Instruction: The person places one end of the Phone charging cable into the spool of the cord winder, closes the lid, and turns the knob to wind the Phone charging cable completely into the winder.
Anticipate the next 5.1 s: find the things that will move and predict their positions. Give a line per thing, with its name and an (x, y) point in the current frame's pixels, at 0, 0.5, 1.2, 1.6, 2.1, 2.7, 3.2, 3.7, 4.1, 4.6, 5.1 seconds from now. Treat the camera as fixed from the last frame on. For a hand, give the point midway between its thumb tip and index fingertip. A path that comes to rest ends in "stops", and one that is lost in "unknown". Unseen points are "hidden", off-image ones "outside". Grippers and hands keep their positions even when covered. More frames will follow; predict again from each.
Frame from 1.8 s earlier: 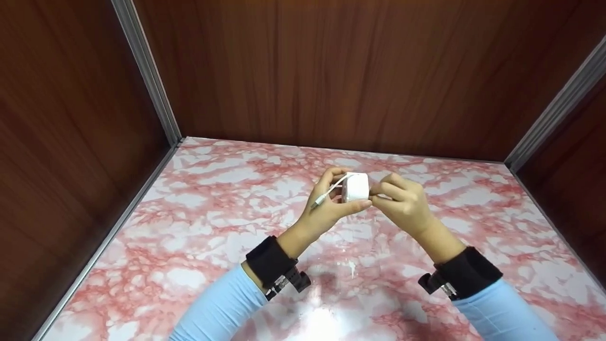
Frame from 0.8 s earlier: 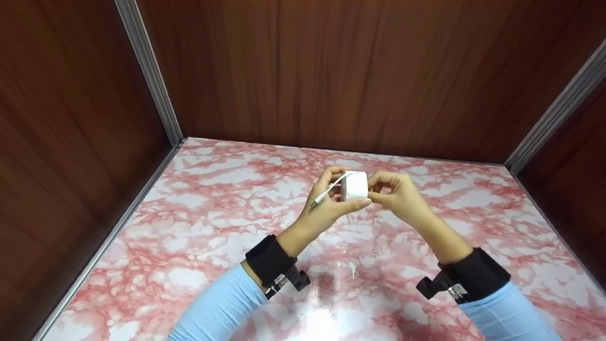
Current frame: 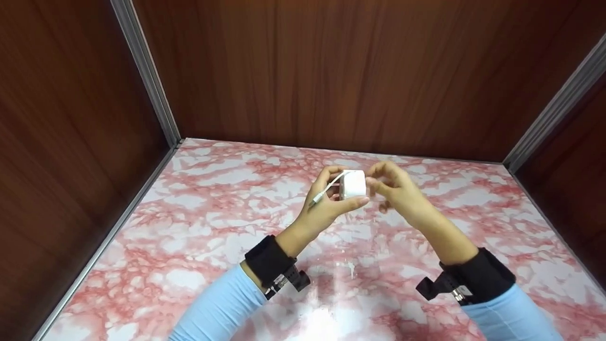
white phone charging cable: (329, 187) (327, 187) (326, 187) (326, 187) (326, 187) (324, 187) (325, 189) (326, 190) (327, 193) (330, 195) (342, 200)
right hand: (369, 182) (362, 192) (368, 191) (372, 193) (364, 191) (362, 185) (364, 187) (364, 190) (363, 191) (365, 188) (365, 193)

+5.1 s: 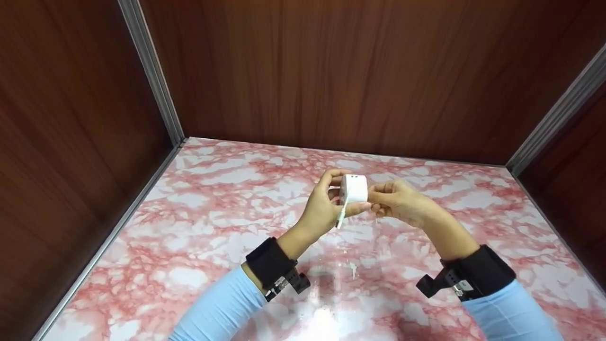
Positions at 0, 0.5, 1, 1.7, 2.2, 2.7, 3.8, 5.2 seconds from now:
white phone charging cable: (346, 201) (369, 203) (364, 205) (331, 201) (352, 171) (343, 169) (352, 170) (352, 175)

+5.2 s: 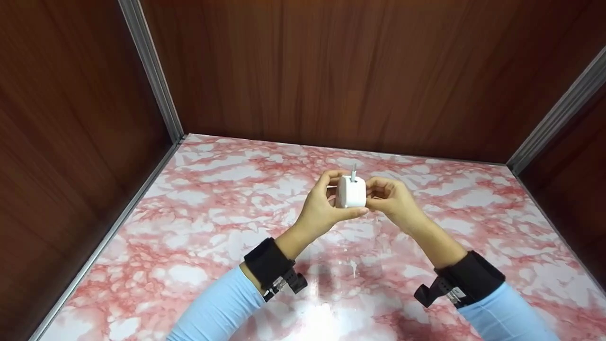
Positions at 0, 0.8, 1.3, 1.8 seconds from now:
right hand: (365, 195) (363, 192) (385, 195) unknown

